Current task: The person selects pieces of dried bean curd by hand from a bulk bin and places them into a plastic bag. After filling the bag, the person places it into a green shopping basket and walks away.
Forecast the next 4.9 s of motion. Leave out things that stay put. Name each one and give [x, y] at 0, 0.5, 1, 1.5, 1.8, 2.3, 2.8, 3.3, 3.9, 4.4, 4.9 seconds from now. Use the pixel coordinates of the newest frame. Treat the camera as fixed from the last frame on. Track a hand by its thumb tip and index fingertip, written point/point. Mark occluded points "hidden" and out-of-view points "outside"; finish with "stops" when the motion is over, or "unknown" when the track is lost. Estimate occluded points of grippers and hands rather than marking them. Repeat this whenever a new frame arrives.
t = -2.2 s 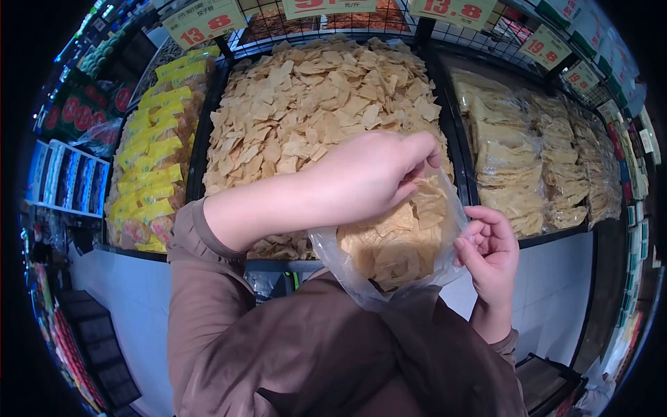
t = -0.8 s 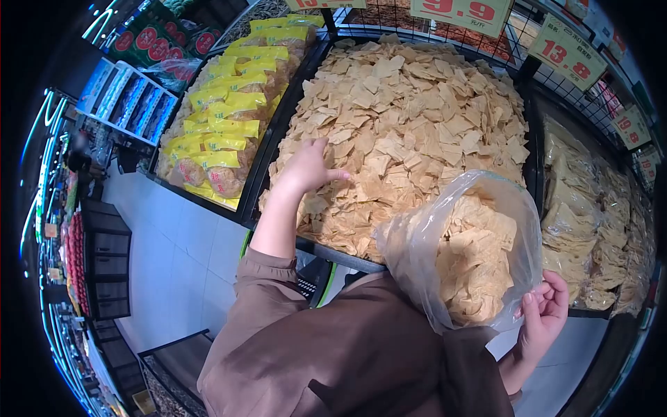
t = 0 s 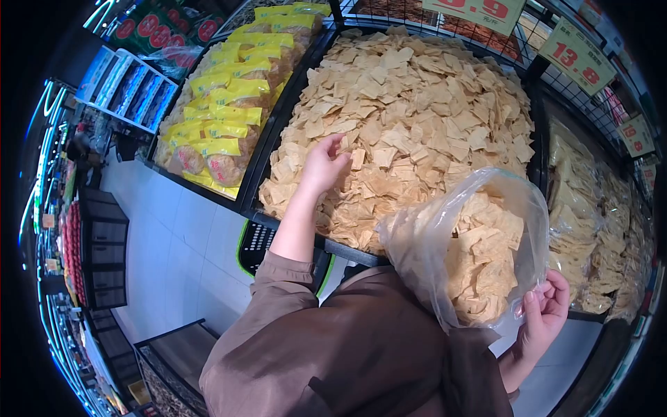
handful of dried bean curd pieces: hidden hidden hidden hidden hidden hidden hidden hidden hidden [367, 154] [354, 148]
left hand: [350, 155]/[344, 135] [340, 147]/[342, 133] [371, 157]/[359, 136] [385, 190]/[368, 146] [372, 178]/[360, 144] [363, 181]/[366, 145] [364, 187]/[367, 161] [359, 188]/[346, 138] [366, 176]/[376, 131] [364, 169]/[379, 138] [350, 149]/[353, 140]

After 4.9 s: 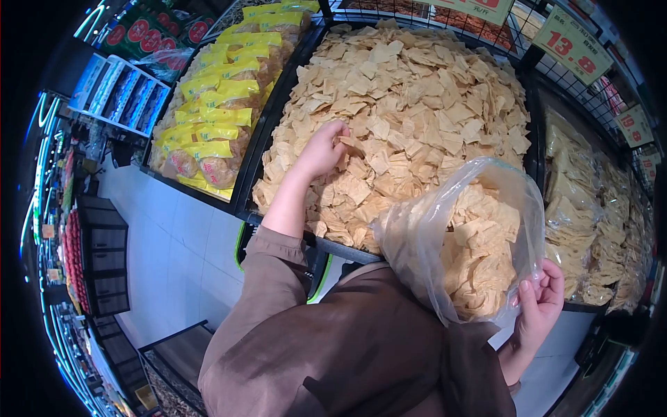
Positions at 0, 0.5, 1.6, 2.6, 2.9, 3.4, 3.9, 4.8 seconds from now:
clear plastic bag of dried bean curd: [465, 242] [469, 242] [485, 244] [471, 255] [464, 250] [464, 250] [466, 245] [466, 243]
handful of dried bean curd pieces: [345, 145] [365, 123] hidden hidden hidden hidden hidden hidden
left hand: [340, 146]/[343, 137] [359, 116]/[355, 94] [436, 242]/[452, 205] [411, 258]/[454, 188] [397, 106]/[361, 63] [412, 101]/[408, 85] [372, 63]/[369, 59] [365, 87]/[376, 89]
right hand: [524, 281]/[539, 259] [523, 281]/[537, 258] [495, 308]/[505, 270] [521, 283]/[571, 243] [517, 293]/[543, 259] [519, 295]/[546, 263] [518, 286]/[543, 252] [518, 285]/[542, 253]

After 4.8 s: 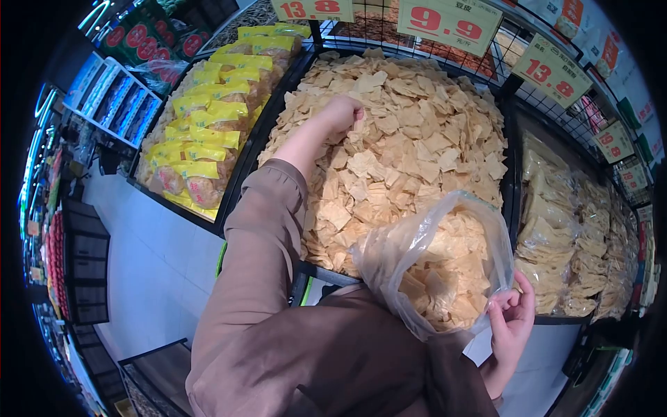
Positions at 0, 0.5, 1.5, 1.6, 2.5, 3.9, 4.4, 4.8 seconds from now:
clear plastic bag of dried bean curd: [440, 266] [441, 264] [446, 266] [446, 268] [439, 256] [445, 261] [448, 261] [461, 285]
handful of dried bean curd pieces: hidden hidden hidden hidden [365, 149] [391, 137] [422, 135] [543, 291]
left hand: [349, 117]/[359, 118] [350, 136]/[360, 119] [482, 113]/[483, 120] [481, 88]/[480, 93] [373, 175]/[379, 116] [399, 133]/[396, 129] [428, 113]/[428, 108] [559, 298]/[554, 281]

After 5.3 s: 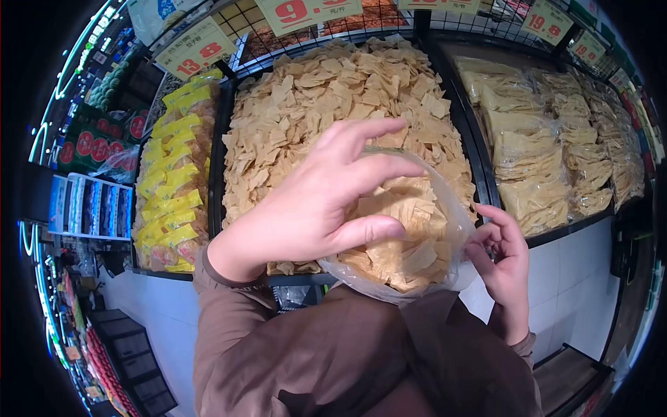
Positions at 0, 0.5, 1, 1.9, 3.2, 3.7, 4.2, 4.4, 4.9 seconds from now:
clear plastic bag of dried bean curd: [399, 231] [385, 232] [349, 248] [356, 252] [320, 335] [346, 315] [342, 318] [349, 302] [361, 281]
left hand: [400, 229]/[407, 172] [326, 230]/[350, 191] [306, 232]/[314, 181] [301, 240]/[304, 191] [252, 346]/[223, 298] [269, 333]/[247, 283] [266, 329]/[239, 270] [270, 309]/[260, 253] [297, 306]/[251, 251]
right hand: [466, 254]/[477, 211] [380, 274]/[366, 220] [354, 280]/[322, 225] [435, 240]/[448, 214] [461, 261]/[459, 253] [480, 227]/[479, 224] [494, 249]/[493, 249] [473, 242]/[479, 244] [464, 234]/[477, 232]

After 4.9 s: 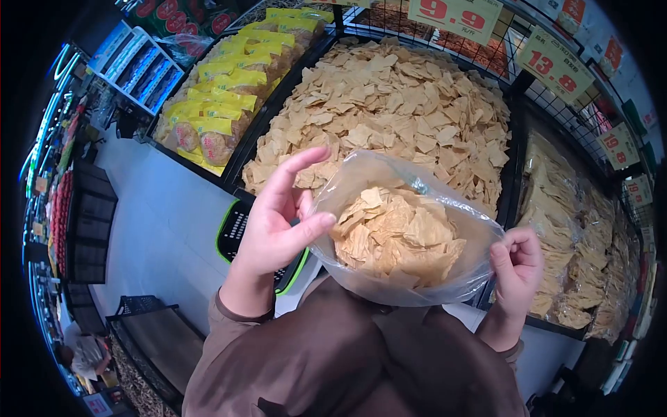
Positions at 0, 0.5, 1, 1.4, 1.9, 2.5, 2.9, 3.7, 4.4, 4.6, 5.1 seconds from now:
clear plastic bag of dried bean curd: [401, 231] [421, 242] [453, 262] [449, 234] [447, 231] [440, 260] [447, 231] [436, 230] [404, 234] [370, 260] [223, 276]
left hand: [334, 221]/[318, 151] [339, 268]/[333, 239] [309, 298]/[299, 281] [324, 256]/[309, 246] [328, 272]/[321, 262] [331, 310]/[321, 299] [335, 264]/[328, 256] [340, 242]/[335, 237] [329, 221]/[334, 216] [263, 258]/[253, 262] [180, 263]/[177, 260]
right hand: [493, 245]/[503, 249] [471, 275]/[475, 261] [478, 305]/[486, 308] [488, 281]/[495, 276] [488, 271]/[493, 264] [490, 291]/[495, 288] [500, 284]/[503, 280] [491, 267]/[496, 266] [524, 244]/[524, 222] [500, 266]/[518, 229] [278, 281]/[253, 273]

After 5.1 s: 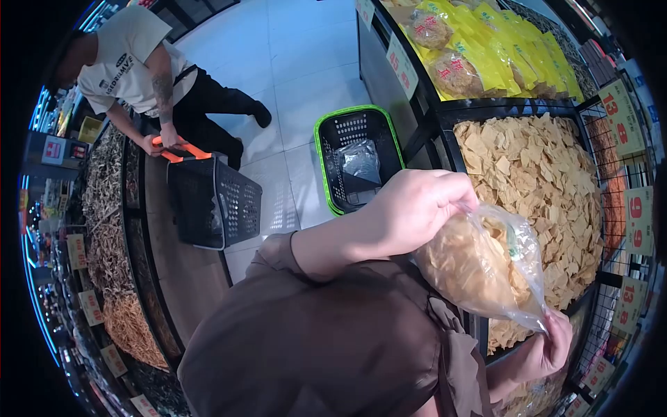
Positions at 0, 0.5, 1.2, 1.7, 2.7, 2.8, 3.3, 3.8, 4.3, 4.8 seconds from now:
clear plastic bag of dried bean curd: [482, 263] [426, 222] [387, 226] [378, 212] [367, 178] [368, 179] [354, 167] stops
green and black shopping basket: [360, 160] [360, 160] [360, 160] [360, 160] [360, 160] [360, 160] [360, 160] [364, 149] [370, 142] [356, 173]
left hand: [457, 201]/[468, 203] [373, 207]/[377, 170] [368, 216]/[360, 187] [377, 191]/[366, 193] [362, 139]/[357, 143] [364, 141]/[360, 145] [349, 132]/[347, 129] [350, 111]/[351, 111] [346, 128]/[352, 116] [344, 220]/[338, 222]
right hand: [538, 326]/[549, 318] [453, 226]/[459, 212] [433, 224]/[435, 216] [447, 207]/[472, 177] [438, 152]/[474, 130] [439, 155]/[475, 135] unknown

